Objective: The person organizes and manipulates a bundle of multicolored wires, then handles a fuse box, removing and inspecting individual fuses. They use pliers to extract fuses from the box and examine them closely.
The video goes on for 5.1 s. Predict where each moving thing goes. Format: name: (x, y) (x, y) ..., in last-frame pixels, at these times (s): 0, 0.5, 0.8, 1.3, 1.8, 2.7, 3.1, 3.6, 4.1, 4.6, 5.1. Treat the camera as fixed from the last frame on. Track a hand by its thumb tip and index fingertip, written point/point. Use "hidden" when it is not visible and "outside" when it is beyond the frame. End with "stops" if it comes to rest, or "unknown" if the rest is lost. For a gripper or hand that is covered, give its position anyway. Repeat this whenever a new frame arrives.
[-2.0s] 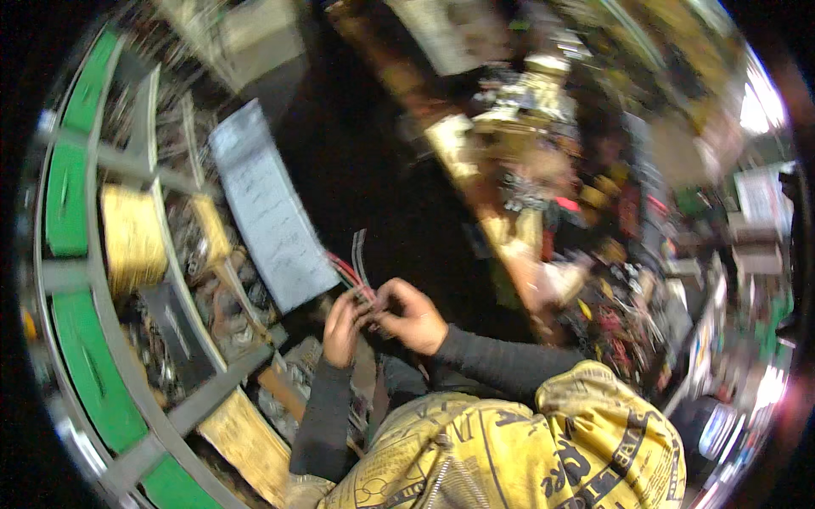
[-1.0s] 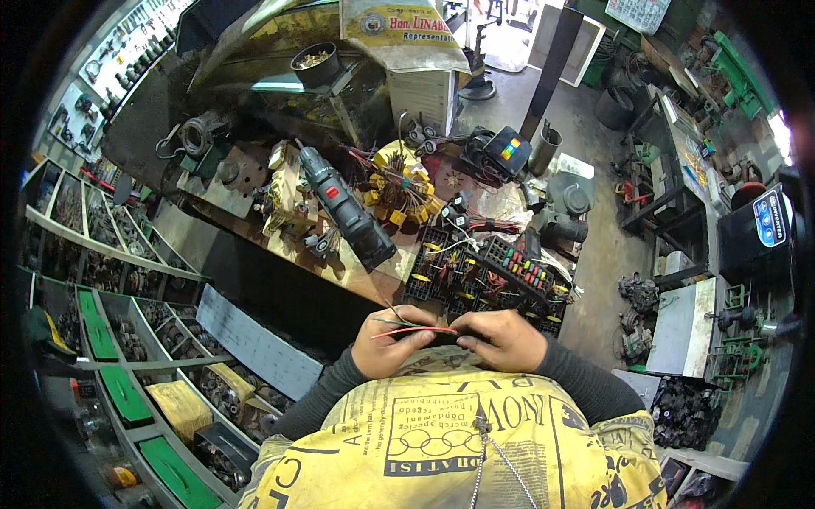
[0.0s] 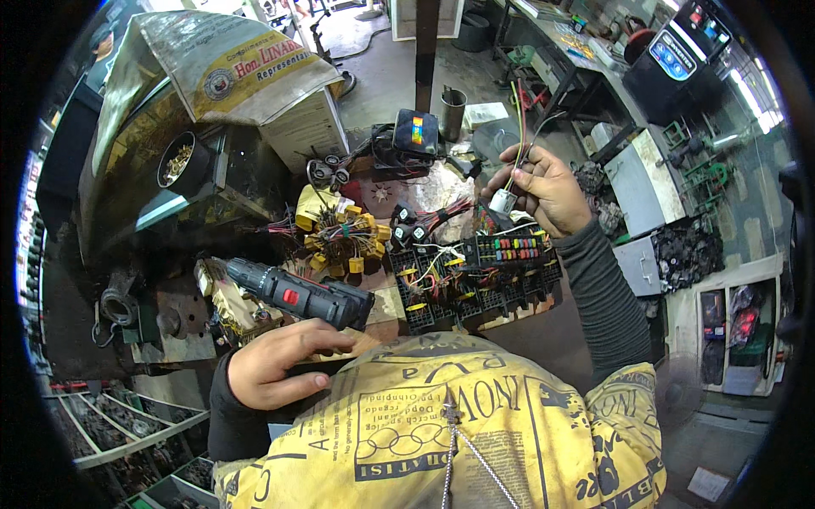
small connector with multicolored wires: (514, 172) (434, 166) (436, 183) (462, 217) stops
black fuse box with white wires: (512, 249) (512, 249) (512, 249) (502, 247) (678, 267) (626, 295) (544, 323) (392, 377) (309, 323) (314, 330) hidden
left hand: (330, 384)/(349, 344) (312, 400)/(359, 373) (339, 393)/(346, 365) (351, 379)/(358, 353) (400, 368)/(409, 344) (464, 345)/(462, 339) (514, 382)/(495, 342) (411, 386)/(373, 351) (294, 310)/(281, 310) (371, 358)/(363, 341) (409, 332)/(383, 296)
right hand: (511, 170)/(502, 156) (448, 184)/(440, 177) (433, 196)/(440, 184) (518, 272)/(492, 224) (663, 302)/(670, 225) (626, 304)/(617, 279) (552, 343)/(534, 302) (433, 389)/(393, 350) (492, 346)/(472, 320) (574, 275)/(570, 255) (561, 273)/(552, 239)

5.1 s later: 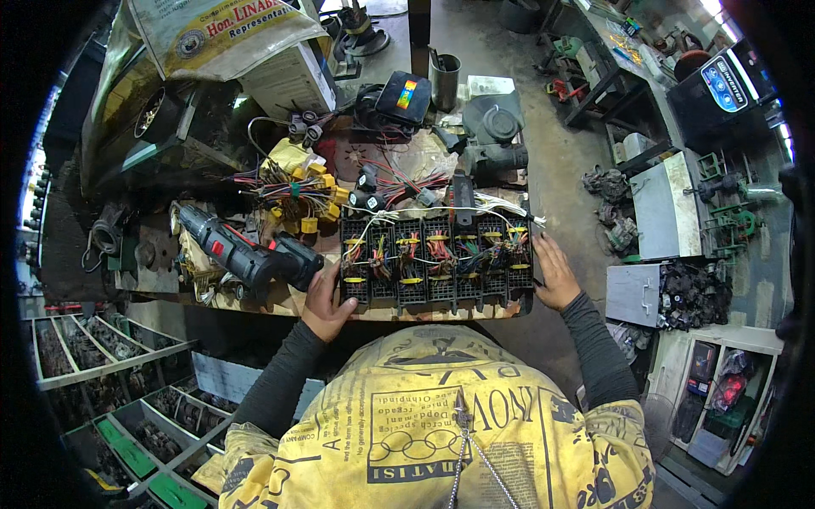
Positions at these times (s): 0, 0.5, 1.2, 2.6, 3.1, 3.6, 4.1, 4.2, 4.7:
row of black fuse boxes with colored wires: (437, 262) (437, 274) (437, 279) (437, 299) (441, 314) (442, 309) (445, 303) (445, 303) (436, 288)
left hand: (354, 302)/(335, 261) (363, 316)/(338, 277) (350, 310)/(339, 267) (337, 297)/(340, 277) (342, 331)/(342, 308) (339, 325)/(338, 292) (355, 289)/(344, 281) (361, 291)/(345, 279) (369, 322)/(358, 284)
right hand: (539, 279)/(536, 239) (530, 307)/(536, 257) (527, 287)/(526, 248) (537, 286)/(528, 275) (534, 313)/(530, 288) (544, 302)/(528, 283) (549, 286)/(531, 272) (551, 285)/(533, 273) (561, 263)/(529, 283)

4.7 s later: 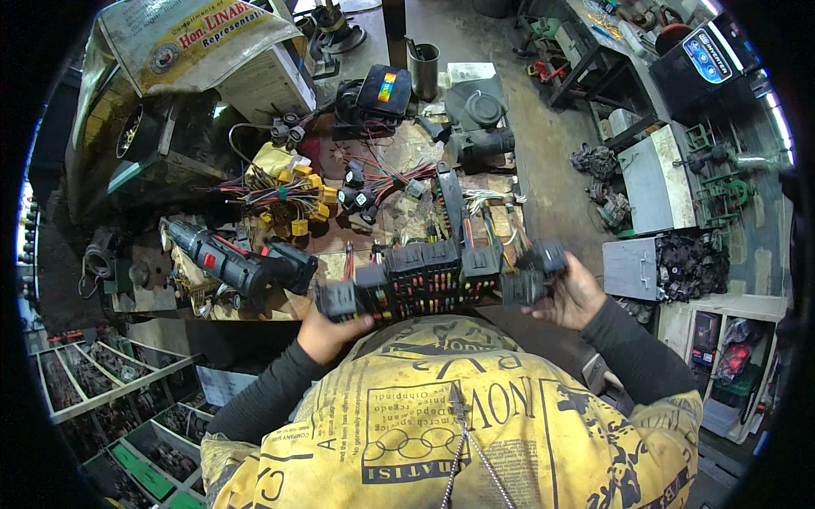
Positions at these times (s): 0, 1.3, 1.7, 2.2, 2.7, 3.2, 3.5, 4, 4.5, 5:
row of black fuse boxes with colored wires: (433, 280) (449, 259) (453, 256) (450, 254) (436, 261) (426, 269) (428, 269) (431, 288) stops
black fuse box with white wires: (450, 201) (450, 201) (439, 186) (429, 127) (371, 182) (328, 257) (344, 262) (399, 310) (462, 354) (543, 289)
left hand: (369, 319)/(354, 282) (409, 224)/(423, 197) (426, 186)/(435, 180) (417, 106)/(426, 100) (345, 228)/(301, 177) (309, 303)/(290, 269) (328, 302)/(304, 275) (373, 340)/(348, 297) (437, 368)/(460, 334) (384, 363)/(392, 346)
right hand: (556, 244)/(526, 266) (495, 268)/(528, 222) (495, 266)/(516, 222) (497, 255)/(522, 213) (532, 241)/(549, 205) (498, 232)/(529, 187) (500, 231)/(524, 186) (561, 269)/(556, 230) (476, 361)/(486, 308) (550, 316)/(542, 261)

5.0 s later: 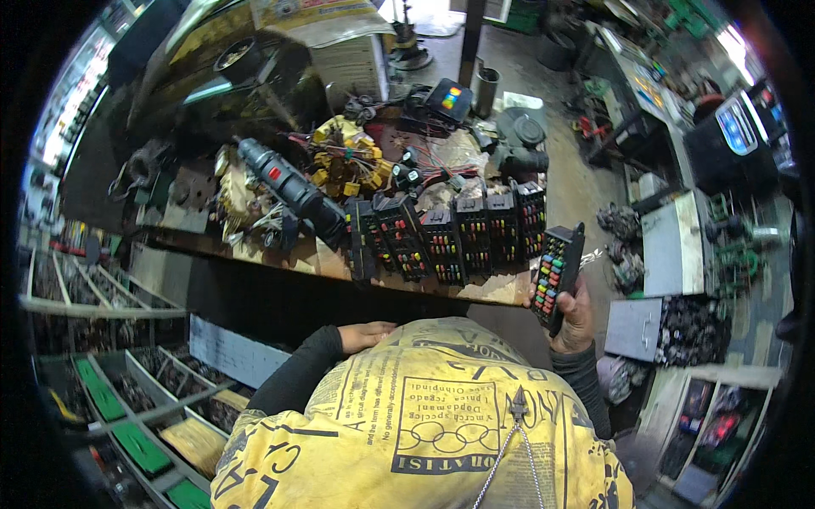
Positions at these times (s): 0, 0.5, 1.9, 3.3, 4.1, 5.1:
black fuse box with white wires: (555, 276) (474, 148) hidden hidden hidden hidden
left hand: (387, 340)/(398, 330) (368, 390)/(361, 388) (514, 303)/(510, 294) (626, 329)/(622, 321) (640, 397)/(638, 388) (628, 405)/(625, 404)
right hand: (559, 295)/(557, 256) (483, 163)/(475, 123) (508, 415)/(505, 417) unknown

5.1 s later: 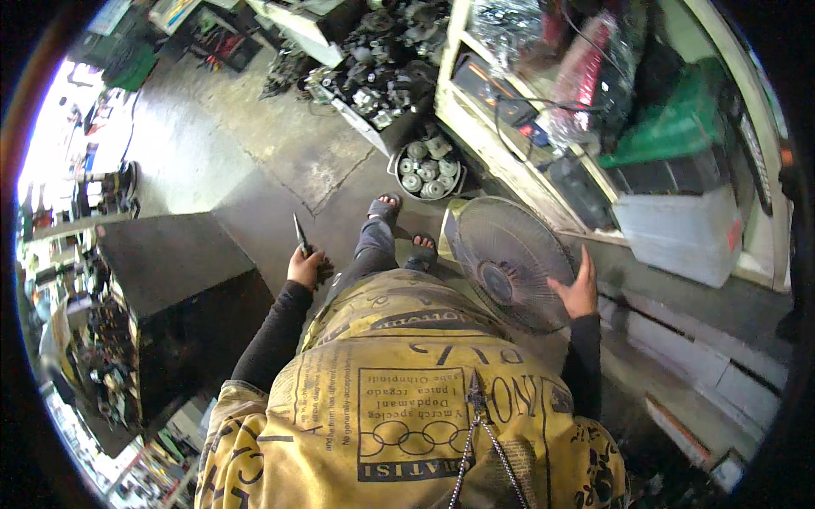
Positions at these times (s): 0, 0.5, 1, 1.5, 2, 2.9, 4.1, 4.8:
long-nose pliers: (304, 244) (291, 318) (268, 347) (162, 330) (154, 337) (176, 338) (114, 290) (146, 322)
electric stand fan: (509, 267) (474, 253) (223, 369) stops
light blue wooden bench: hidden (217, 424) (217, 424) (217, 424) (217, 424) (220, 414) (180, 391) (180, 391)
left hand: (320, 249)/(316, 252) (305, 321)/(300, 328) (278, 350)/(277, 358) (161, 330)/(163, 317) (211, 393)/(221, 387) (249, 399)/(258, 393) (175, 367)/(176, 366) (139, 358)/(133, 358)
right hand: (548, 280)/(581, 245) (512, 265)/(549, 238) (477, 222)/(501, 186) (170, 335)/(156, 319) (155, 340)/(155, 334) (171, 341)/(175, 336) (121, 307)/(125, 301) (152, 334)/(155, 327)

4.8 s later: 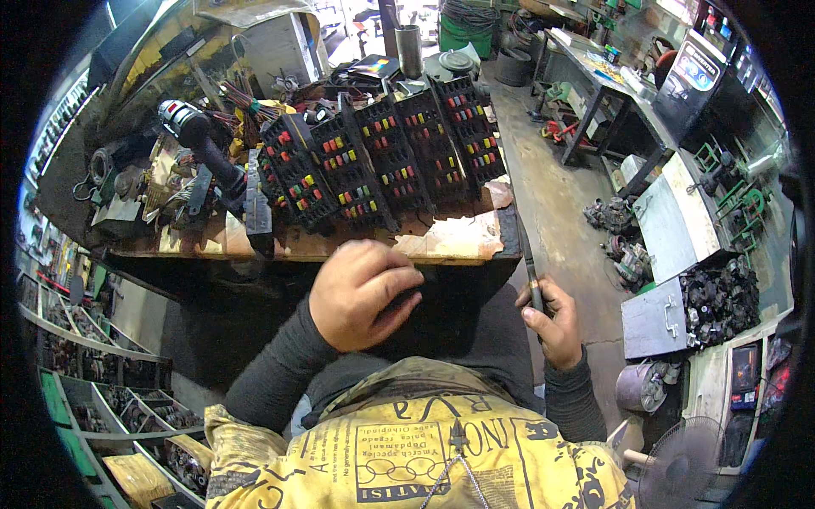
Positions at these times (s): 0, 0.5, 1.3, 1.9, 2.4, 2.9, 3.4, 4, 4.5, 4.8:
row of black fuse boxes with colored wires: (376, 163) (386, 165) (393, 169) (383, 183) (383, 179) (387, 187) (379, 192) (383, 194) (382, 193) (346, 165)
long-nose pliers: (534, 282) (528, 297) (515, 251) (481, 189) (481, 186) (487, 203) (495, 206) (499, 213) stops
left hand: (411, 293)/(415, 275) (430, 97)/(439, 73) (444, 101)/(454, 71) (445, 111)/(431, 80) (444, 110)/(436, 87) (452, 125)/(449, 110) (458, 125)/(450, 115) (463, 129)/(457, 119) (463, 129)/(461, 116) (446, 149)/(452, 94)
right hand: (524, 314)/(522, 307) (524, 327)/(516, 323) (508, 297)/(521, 281) (479, 235)/(496, 220) (479, 232)/(493, 220) (481, 247)/(497, 236) (486, 255)/(504, 244) (493, 264)/(506, 246) (494, 261)/(510, 246) (501, 262)/(515, 242)

